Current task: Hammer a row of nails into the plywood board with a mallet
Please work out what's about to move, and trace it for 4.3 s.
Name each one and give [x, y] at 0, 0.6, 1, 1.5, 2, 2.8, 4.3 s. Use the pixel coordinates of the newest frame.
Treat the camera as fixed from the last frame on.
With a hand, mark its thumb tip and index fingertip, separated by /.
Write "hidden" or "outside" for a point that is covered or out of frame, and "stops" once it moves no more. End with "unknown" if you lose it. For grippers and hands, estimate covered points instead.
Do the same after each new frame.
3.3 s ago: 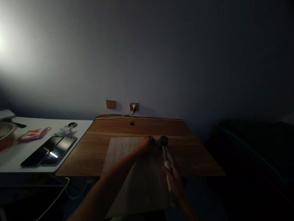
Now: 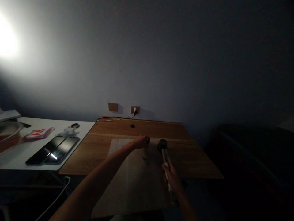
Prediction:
rubber mallet: [166, 166] [166, 166] [166, 165] [166, 166] [164, 162] [165, 160] [166, 160]
left hand: [145, 145]/[149, 144] [146, 146]/[149, 144] [147, 147]/[150, 146] [148, 147]/[149, 145] [147, 146]/[149, 146] [152, 148]/[152, 144] [154, 146]/[154, 145]
right hand: [163, 163]/[163, 161] [162, 163]/[163, 164] [162, 163]/[164, 161] [162, 163]/[162, 164] [159, 160]/[159, 160] [161, 157]/[162, 159] [162, 157]/[163, 161]

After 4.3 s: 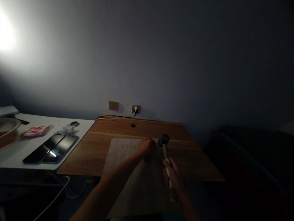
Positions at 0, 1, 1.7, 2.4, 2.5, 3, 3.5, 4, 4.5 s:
rubber mallet: [168, 162] [162, 164] [163, 165] [163, 165] [162, 165] [162, 165] [157, 164] [155, 163] [164, 162]
left hand: [154, 147]/[155, 145] [140, 160]/[143, 157] [141, 147]/[143, 148] [141, 148]/[144, 149] [142, 147]/[144, 148] [145, 147]/[147, 148] [143, 147]/[146, 141] [143, 146]/[146, 141] [150, 159]/[152, 158]
right hand: [163, 159]/[164, 163] [158, 162]/[159, 165] [160, 163]/[161, 166] [159, 163]/[160, 167] [158, 164]/[160, 168] [158, 164]/[159, 166] [153, 162]/[154, 165] [150, 161]/[152, 158] [160, 160]/[160, 159]

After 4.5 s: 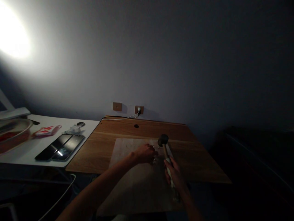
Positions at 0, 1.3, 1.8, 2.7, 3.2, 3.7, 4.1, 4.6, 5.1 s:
rubber mallet: [168, 161] [164, 163] [154, 162] [155, 162] [154, 162] [154, 162] [156, 163] [166, 163] [163, 164]
small metal nail: [157, 153] [144, 144] [143, 144] [143, 144] [143, 144] stops
left hand: [153, 159]/[155, 157] [141, 147]/[145, 146] [142, 147]/[145, 142] stops
right hand: [164, 159]/[163, 159] [160, 162]/[161, 165] [149, 160]/[152, 157] [150, 160]/[152, 156] [150, 161]/[153, 156] [150, 161]/[153, 156] [152, 162]/[154, 157] [162, 161]/[162, 161] [159, 163]/[160, 166]

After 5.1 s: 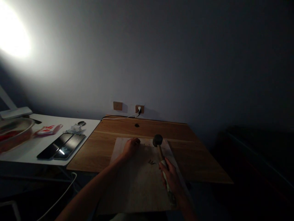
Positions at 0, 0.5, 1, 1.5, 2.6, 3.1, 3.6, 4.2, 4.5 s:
rubber mallet: [163, 163] [155, 162] [149, 161] [158, 159] [166, 161] [165, 161] [162, 162] [150, 160] [146, 160]
left hand: [137, 145]/[139, 144] [137, 145]/[140, 144] [137, 145]/[140, 142] [140, 148]/[142, 143] [148, 161]/[149, 161] [136, 148]/[140, 148] [133, 145]/[136, 144] [133, 145]/[137, 143] [132, 146]/[137, 140]
right hand: [159, 162]/[160, 165] [151, 162]/[152, 158] [144, 159]/[147, 155] [154, 157]/[154, 158] [162, 158]/[163, 163] [161, 159]/[162, 162] [158, 159]/[159, 163] [146, 159]/[148, 162] [141, 159]/[143, 161]

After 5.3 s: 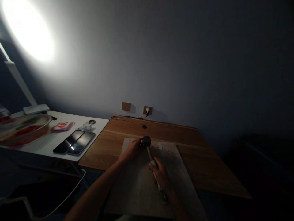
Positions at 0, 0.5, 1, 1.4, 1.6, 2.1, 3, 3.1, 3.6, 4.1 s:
rubber mallet: [153, 164] [177, 162] [169, 164] [171, 164] [171, 164] [171, 164] [155, 163] [153, 163] [148, 162] [162, 158]
small metal nail: hidden hidden hidden hidden hidden [147, 146] [140, 145] [140, 144] [138, 144] hidden
left hand: [140, 147]/[144, 141] [158, 169]/[161, 169] [160, 171]/[160, 172] [162, 174]/[159, 173] [160, 173]/[157, 173] [143, 150]/[147, 148] [137, 147]/[141, 146] [137, 147]/[141, 144] [136, 147]/[140, 142] [141, 152]/[145, 147]
right hand: [149, 162]/[151, 159] [172, 158]/[173, 163] [165, 162]/[166, 159] [166, 162]/[167, 162] [167, 162]/[168, 164] [167, 162]/[167, 165] [152, 162]/[152, 164] [149, 162]/[150, 164] [144, 161]/[146, 155] [157, 157]/[158, 159]

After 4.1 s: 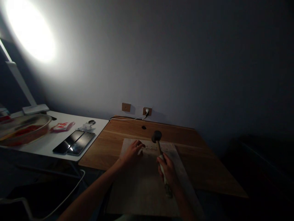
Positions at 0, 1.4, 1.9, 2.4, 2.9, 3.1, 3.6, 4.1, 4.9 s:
rubber mallet: [162, 158] [160, 161] [150, 162] [144, 161] [144, 162] [148, 162] [162, 177] [152, 170] [152, 170]
plywood board: [150, 174] [150, 174] [150, 174] [150, 174] [150, 174] [150, 174] [150, 174] [152, 174] [189, 171]
left hand: [141, 152]/[145, 147] [133, 147]/[138, 144] [132, 147]/[136, 142] [132, 147]/[135, 143] [132, 148]/[135, 142] [132, 148]/[135, 142] [132, 148]/[135, 142] [128, 150]/[129, 144] [160, 169]/[164, 162]
right hand: [157, 156]/[158, 159] [156, 159]/[157, 163] [146, 161]/[147, 162] [140, 160]/[141, 158] [140, 161]/[141, 158] [146, 161]/[146, 162] [157, 174]/[157, 173] [159, 185]/[156, 179] [216, 184]/[212, 182]

